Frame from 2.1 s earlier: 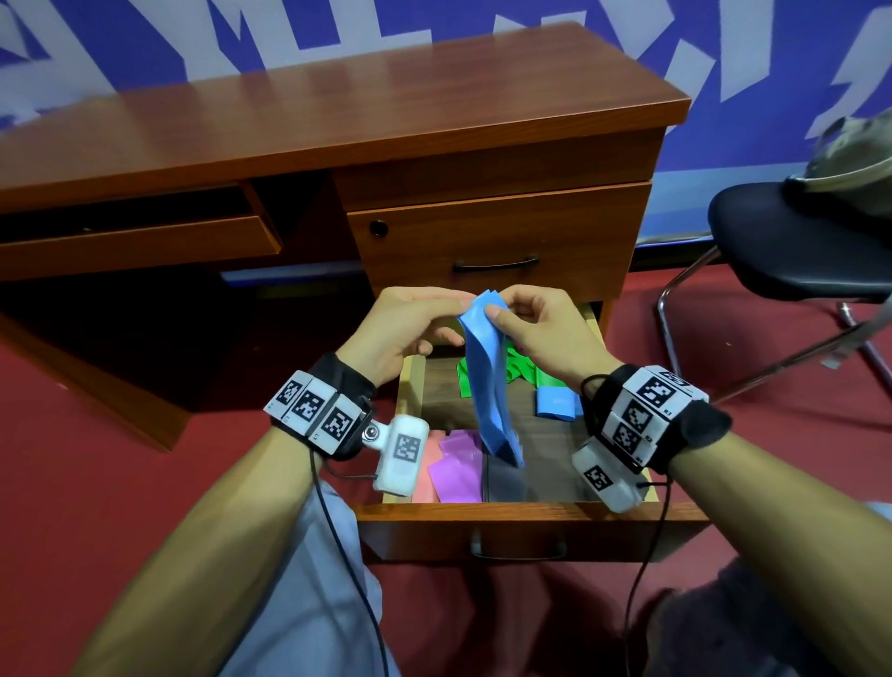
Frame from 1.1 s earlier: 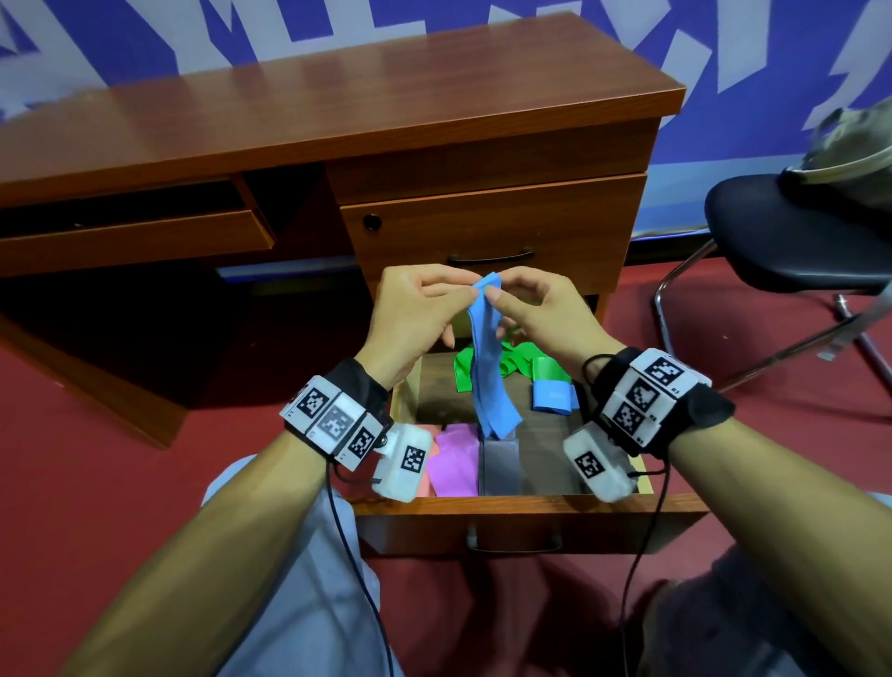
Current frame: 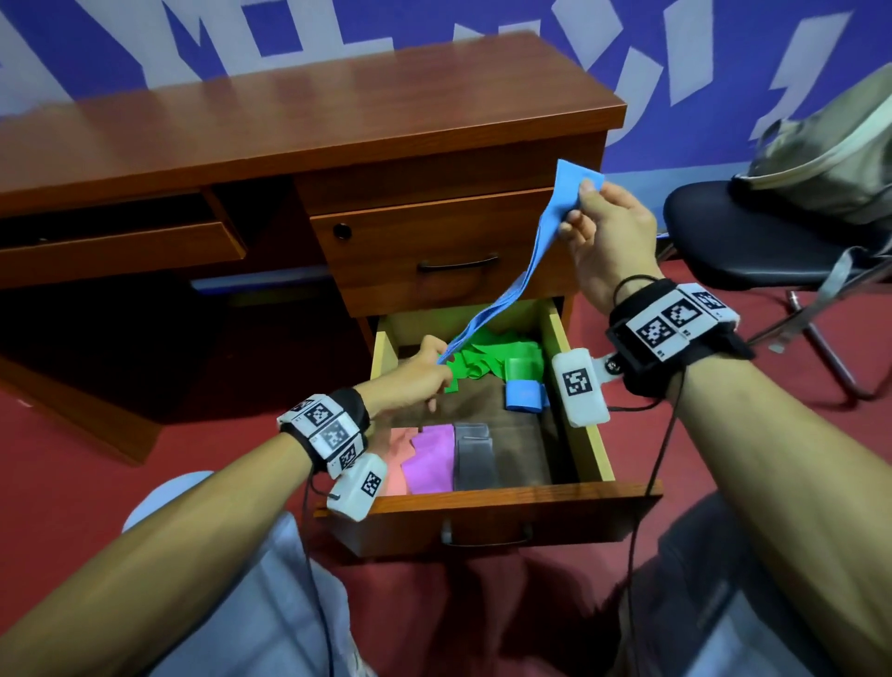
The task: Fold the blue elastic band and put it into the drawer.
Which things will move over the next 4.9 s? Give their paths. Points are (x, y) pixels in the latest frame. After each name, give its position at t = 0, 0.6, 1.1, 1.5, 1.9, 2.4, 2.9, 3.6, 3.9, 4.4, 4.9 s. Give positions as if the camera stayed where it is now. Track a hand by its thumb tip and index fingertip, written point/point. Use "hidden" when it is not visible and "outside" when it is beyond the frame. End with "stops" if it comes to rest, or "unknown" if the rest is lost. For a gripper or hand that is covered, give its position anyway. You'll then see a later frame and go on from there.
blue elastic band: (527, 272) (536, 313) (565, 296) (563, 297) (562, 297) (566, 293) (547, 288) (462, 329) (463, 335) (448, 348) (455, 367)
blue elastic band: (524, 395) (524, 395) (537, 402) (519, 417) (526, 438) (524, 436) (506, 343) (425, 331) (417, 357) hidden hidden
left hand: (447, 380)/(447, 361) (486, 412)/(487, 381) (529, 407)/(529, 399) (500, 413)/(498, 416) (559, 431)/(519, 417) (547, 407)/(539, 405) (457, 279)/(475, 268) (418, 269)/(434, 285) (396, 276)/(419, 272) (418, 305)/(426, 300) (418, 311)/(423, 307)
right hand: (580, 189)/(586, 192) (535, 247)/(542, 248) (574, 225)/(583, 228) (573, 226)/(578, 227) (572, 227)/(578, 230) (575, 226)/(581, 230) (556, 222)/(564, 225) (467, 273)/(470, 275) (459, 271)/(462, 271) (441, 309)/(443, 306) (438, 317)/(439, 313)

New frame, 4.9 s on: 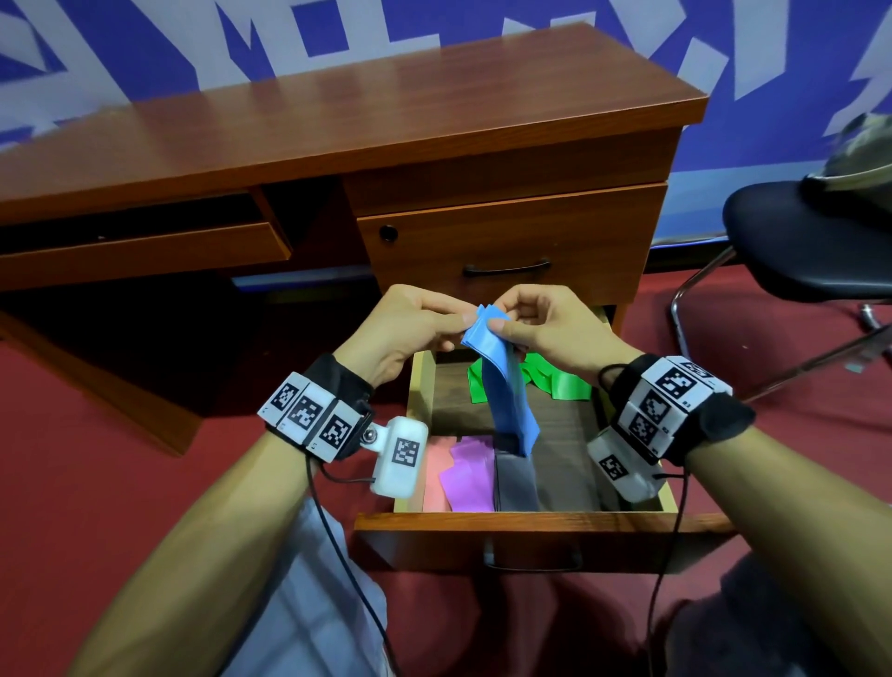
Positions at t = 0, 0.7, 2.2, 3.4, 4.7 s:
blue elastic band: (506, 380) (505, 379) (551, 277) (499, 370) (490, 373)
left hand: (469, 319)/(473, 314) (480, 328)/(482, 317) (474, 328)/(493, 371) (478, 334)/(488, 333) (480, 343)/(480, 336)
right hand: (489, 325)/(491, 322) (492, 326)/(500, 313) (612, 179)/(612, 189) (499, 330)/(498, 333) (487, 337)/(491, 331)

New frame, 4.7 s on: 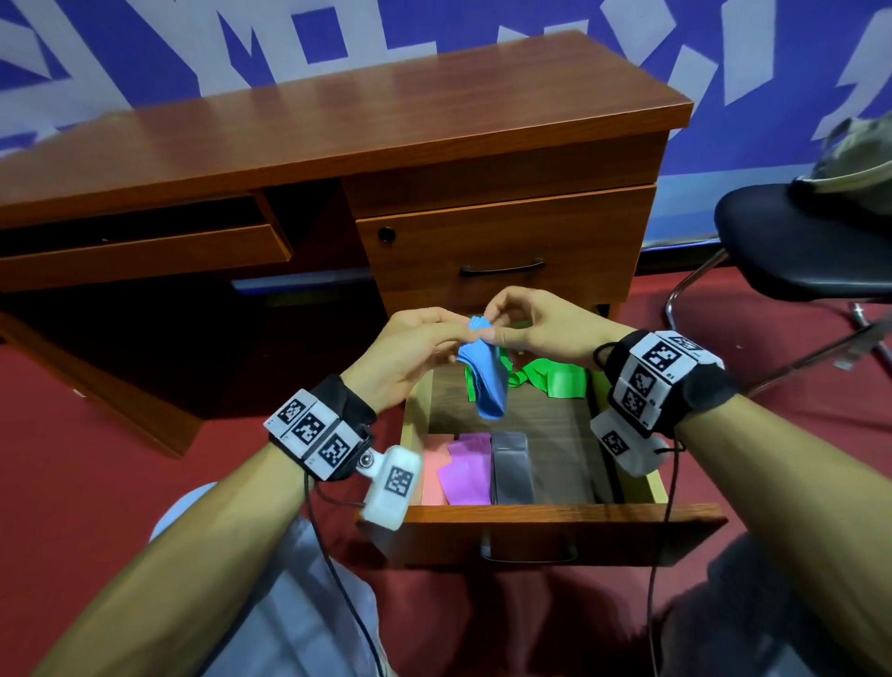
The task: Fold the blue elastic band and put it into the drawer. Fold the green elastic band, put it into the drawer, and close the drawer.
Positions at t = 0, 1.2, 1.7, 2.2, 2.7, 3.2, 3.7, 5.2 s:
blue elastic band: (485, 368) (561, 429) (560, 451) (560, 471) (559, 475) (547, 470) stops
green elastic band: (532, 374) (532, 374) (532, 374) (532, 374) (532, 374) (532, 374) (527, 354) (508, 350)
left hand: (475, 340)/(475, 334) (551, 470)/(543, 466) unknown
right hand: (482, 334)/(487, 328) (562, 405)/(569, 401) unknown

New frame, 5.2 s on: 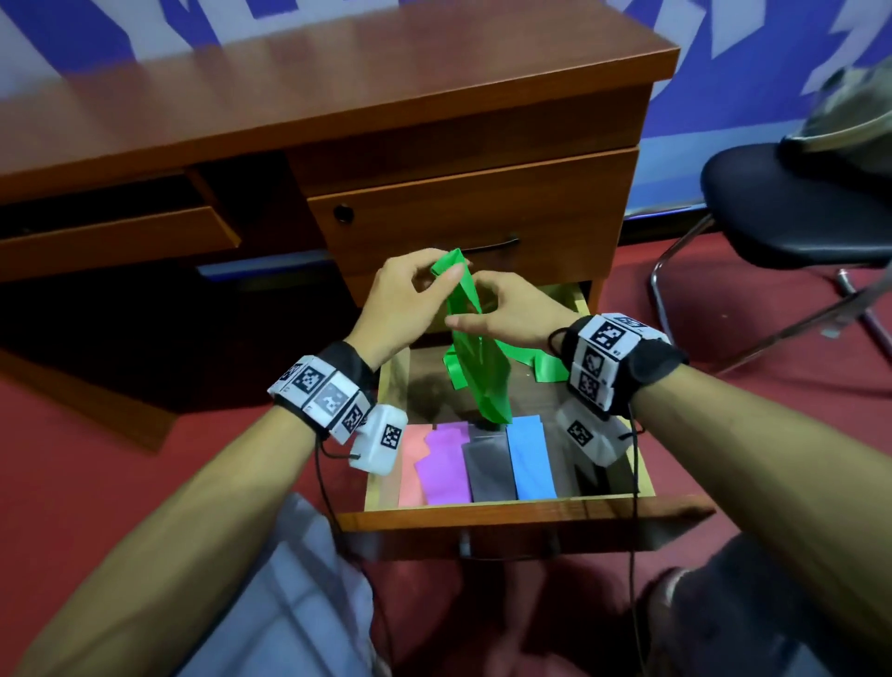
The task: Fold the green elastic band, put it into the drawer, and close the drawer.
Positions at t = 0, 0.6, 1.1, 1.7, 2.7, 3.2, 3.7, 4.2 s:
green elastic band: (477, 342) (460, 347) (436, 346) (459, 355) (468, 345) (483, 323) (470, 278) (492, 319)
left hand: (459, 265)/(468, 266) (447, 251)/(454, 258) (434, 264)/(434, 266) (436, 269)/(436, 265) (456, 281)/(469, 332) (448, 380)/(448, 386) (475, 353)/(442, 336) (468, 291)/(471, 296)
right hand: (447, 318)/(453, 299) (444, 315)/(444, 301) (435, 294)/(445, 290) (454, 298)/(457, 274) (464, 270)/(456, 241) (475, 238)/(476, 211) (482, 192)/(486, 170) (503, 240)/(502, 243)

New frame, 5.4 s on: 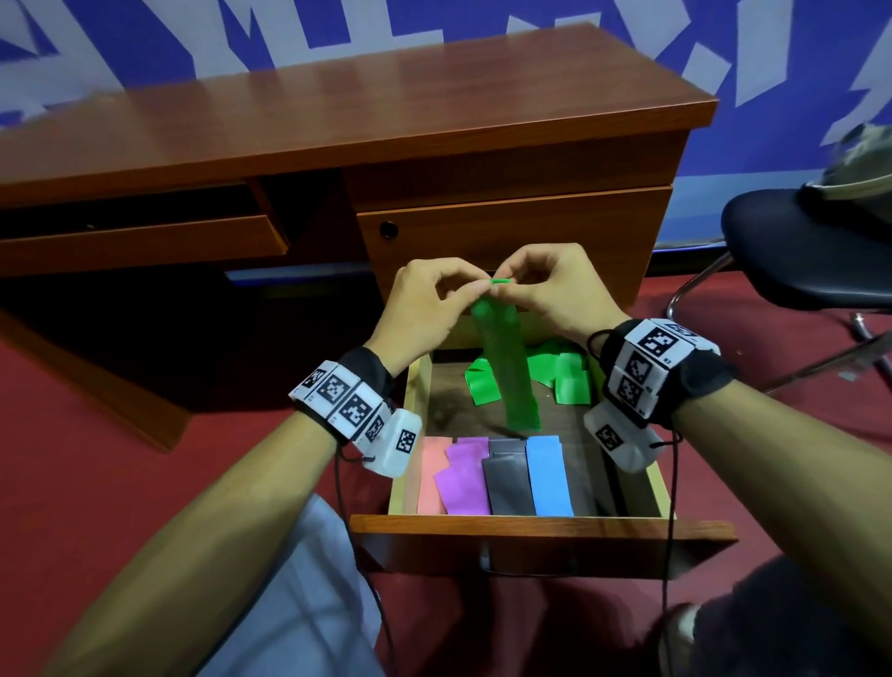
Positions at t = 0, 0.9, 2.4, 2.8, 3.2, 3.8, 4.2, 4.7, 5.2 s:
green elastic band: (507, 355) (502, 337) (490, 355) (498, 336) (522, 382) (496, 373) (516, 378) (485, 372) (476, 346)
green elastic band: (567, 378) (543, 365) (529, 322) (511, 314) hidden hidden hidden hidden hidden
left hand: (486, 279)/(490, 281) (494, 276)/(500, 289) (466, 275)/(476, 285) (475, 270)/(487, 274) (488, 298)/(492, 302) (489, 309)/(492, 322) (495, 307)/(499, 317) (470, 288)/(479, 298) (465, 281)/(472, 292)
right hand: (491, 286)/(498, 284) (548, 396)/(545, 369) (524, 249)/(528, 243) (519, 264)/(518, 258) (510, 309)/(511, 287) (507, 316)/(509, 292) (511, 316)/(515, 298) (509, 299)/(520, 308) (556, 420)/(560, 409)

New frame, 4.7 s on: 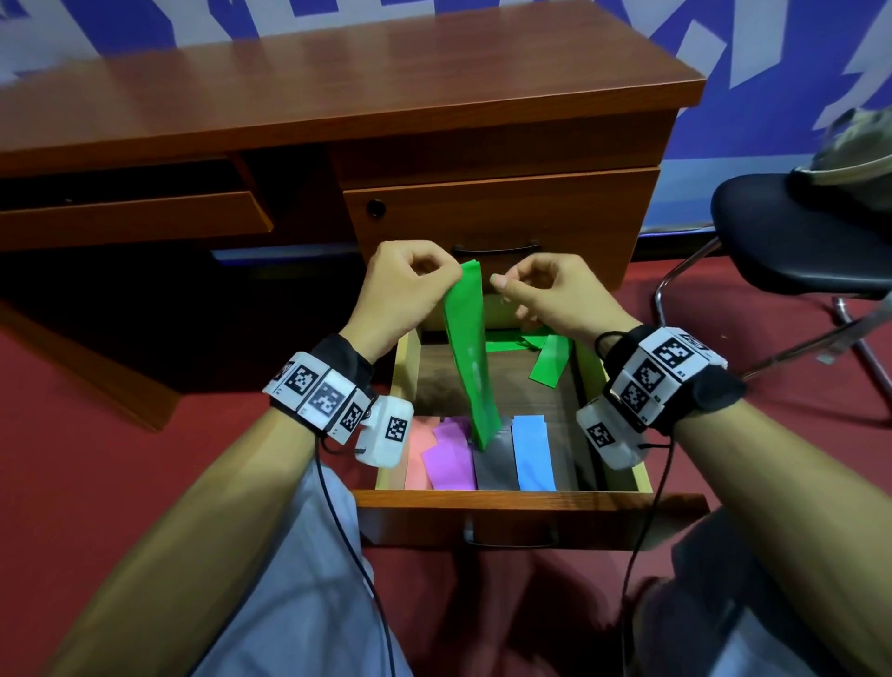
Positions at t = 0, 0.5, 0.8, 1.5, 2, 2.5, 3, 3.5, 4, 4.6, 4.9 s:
green elastic band: (470, 352) (462, 326) (469, 344) (456, 339) (452, 350) (474, 356) (475, 357) (472, 357) (455, 340) (415, 334) (427, 336)
green elastic band: (551, 359) (551, 359) (539, 337) (520, 334) (506, 330) hidden hidden hidden hidden hidden hidden
left hand: (456, 268)/(465, 278) (451, 260)/(458, 272) (452, 264)/(461, 274) (445, 269)/(456, 276) (443, 273)/(451, 281) (462, 283)/(465, 287) (465, 287)/(470, 292) (467, 286)/(470, 296) (434, 259)/(440, 272) (412, 261)/(412, 278) (411, 263)/(415, 280)
right hand: (495, 280)/(506, 289) (542, 400)/(546, 390) (540, 376)/(540, 368) (538, 359)/(542, 352) (523, 270)/(530, 277) (488, 290)/(488, 294) (480, 291)/(474, 294) (478, 294)/(474, 296) (477, 311)/(472, 325) (476, 368)/(467, 356) (479, 373)/(472, 358)

